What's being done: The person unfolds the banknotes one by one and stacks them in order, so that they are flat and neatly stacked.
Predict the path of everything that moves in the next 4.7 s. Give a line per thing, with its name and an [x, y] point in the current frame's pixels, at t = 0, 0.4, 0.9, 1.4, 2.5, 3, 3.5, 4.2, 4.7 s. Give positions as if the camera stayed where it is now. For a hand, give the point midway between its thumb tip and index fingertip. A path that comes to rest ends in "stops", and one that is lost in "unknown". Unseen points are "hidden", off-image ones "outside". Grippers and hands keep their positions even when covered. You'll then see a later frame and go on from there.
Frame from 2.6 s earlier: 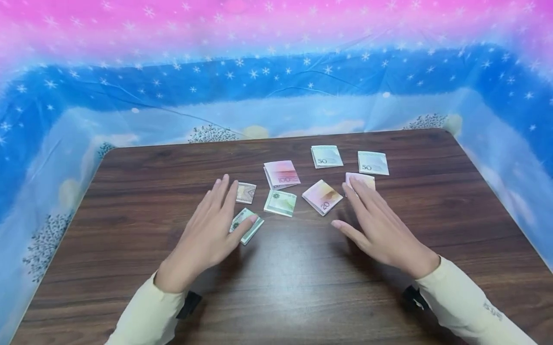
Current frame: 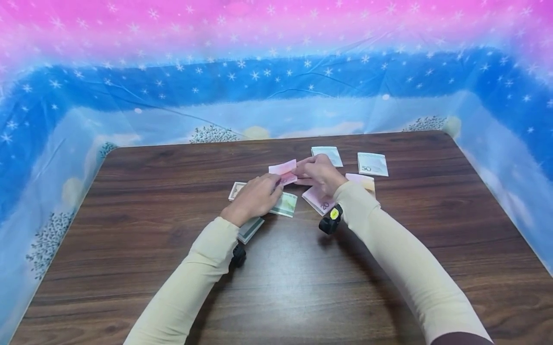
pink 100 banknote: [283, 172] [288, 168] [296, 171] [298, 190] [297, 231] stops
left hand: [276, 187] [276, 181] [268, 188] [266, 198] [278, 224] [284, 223] [288, 228] [274, 225] [263, 229]
right hand: [289, 170] [295, 167] [304, 170] [306, 189] [302, 228] [290, 233] [284, 235] [302, 229] [311, 226]

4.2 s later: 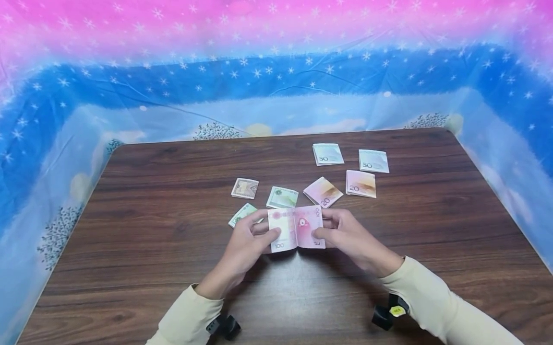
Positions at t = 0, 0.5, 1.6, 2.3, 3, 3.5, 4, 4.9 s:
pink 100 banknote: [296, 229] [297, 229] [302, 235] [301, 238] [301, 240] stops
left hand: [275, 220] [265, 224] [257, 229] [272, 253] [274, 253] [271, 242] [267, 240] [267, 239]
right hand: [302, 224] [312, 222] [319, 228] [319, 229] [329, 228] [355, 190] [375, 168] [368, 166]

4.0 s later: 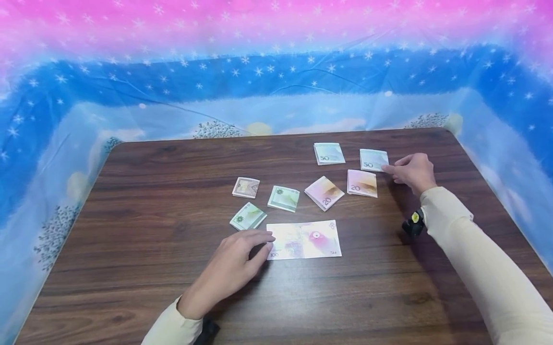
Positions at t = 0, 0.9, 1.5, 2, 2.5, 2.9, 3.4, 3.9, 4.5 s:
pale green 50 banknote: [374, 160] [370, 158] [380, 157] [382, 151] [340, 176] [312, 202] [290, 218] stops
left hand: [268, 240] [269, 239] [268, 238] [269, 234] [271, 221] [271, 218] [274, 216] [275, 211] [284, 213]
right hand: [376, 168] [368, 165] [382, 160] [383, 154] [348, 178] [322, 201] [302, 216] [295, 223] [286, 226]

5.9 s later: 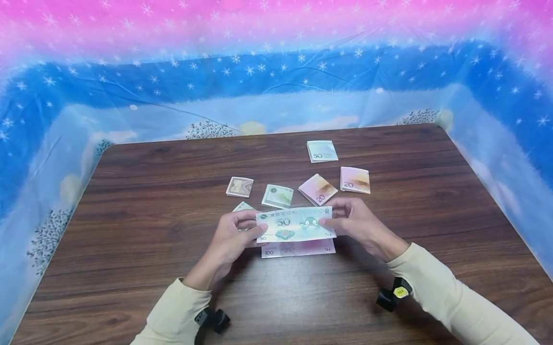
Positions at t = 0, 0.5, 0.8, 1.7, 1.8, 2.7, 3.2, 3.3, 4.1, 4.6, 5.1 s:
pale green 50 banknote: [296, 224] [298, 233] [299, 236] stops
pale green 50 banknote: [322, 150] [322, 150] [322, 150] [322, 150] [322, 150] [321, 151] [317, 153] [316, 154] [317, 152] [323, 145] [301, 177]
left hand: [262, 220] [265, 228] [264, 234] [267, 229] [265, 225] [263, 219] [262, 220] [262, 221] [263, 220] [267, 220] [270, 211]
right hand: [314, 218] [318, 228] [318, 230] [321, 215] [322, 206] [326, 159] [317, 158] [316, 159] [324, 151] [329, 146] [312, 176]

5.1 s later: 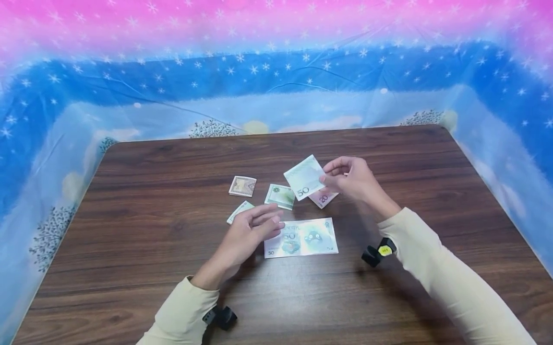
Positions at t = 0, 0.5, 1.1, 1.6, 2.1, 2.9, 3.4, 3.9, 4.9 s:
pale green 50 banknote: [305, 177] [293, 202] [289, 212] [289, 218] [289, 216] [297, 214] [297, 216] [298, 218] [300, 233]
left hand: [273, 211] [275, 208] [276, 207] [282, 207] [284, 209] [268, 211] [264, 213] [263, 215] [273, 251]
right hand: [316, 176] [306, 202] [294, 212] [285, 218] [283, 218] [310, 208] [315, 210] [318, 212] [318, 225]

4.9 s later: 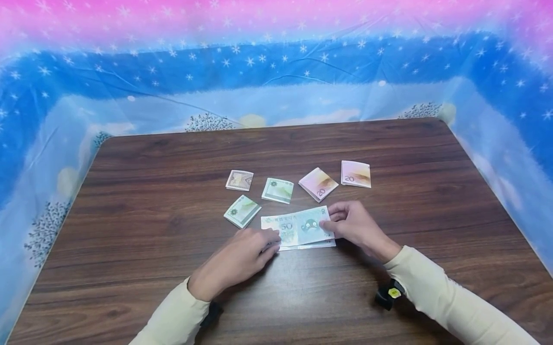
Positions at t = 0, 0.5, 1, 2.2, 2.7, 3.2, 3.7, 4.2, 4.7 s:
pink and orange 20 banknote: [356, 173] [356, 173] [356, 173] [354, 174] [356, 174] [362, 167] [344, 174] [314, 195] [297, 210]
left hand: [270, 245] [271, 246] [278, 242] [259, 210] [262, 212] [263, 212] [267, 213] [271, 211] [273, 210]
right hand: [315, 219] [318, 220] [324, 211] [353, 172] [358, 168] [365, 161] [349, 167] [321, 186] [304, 198]

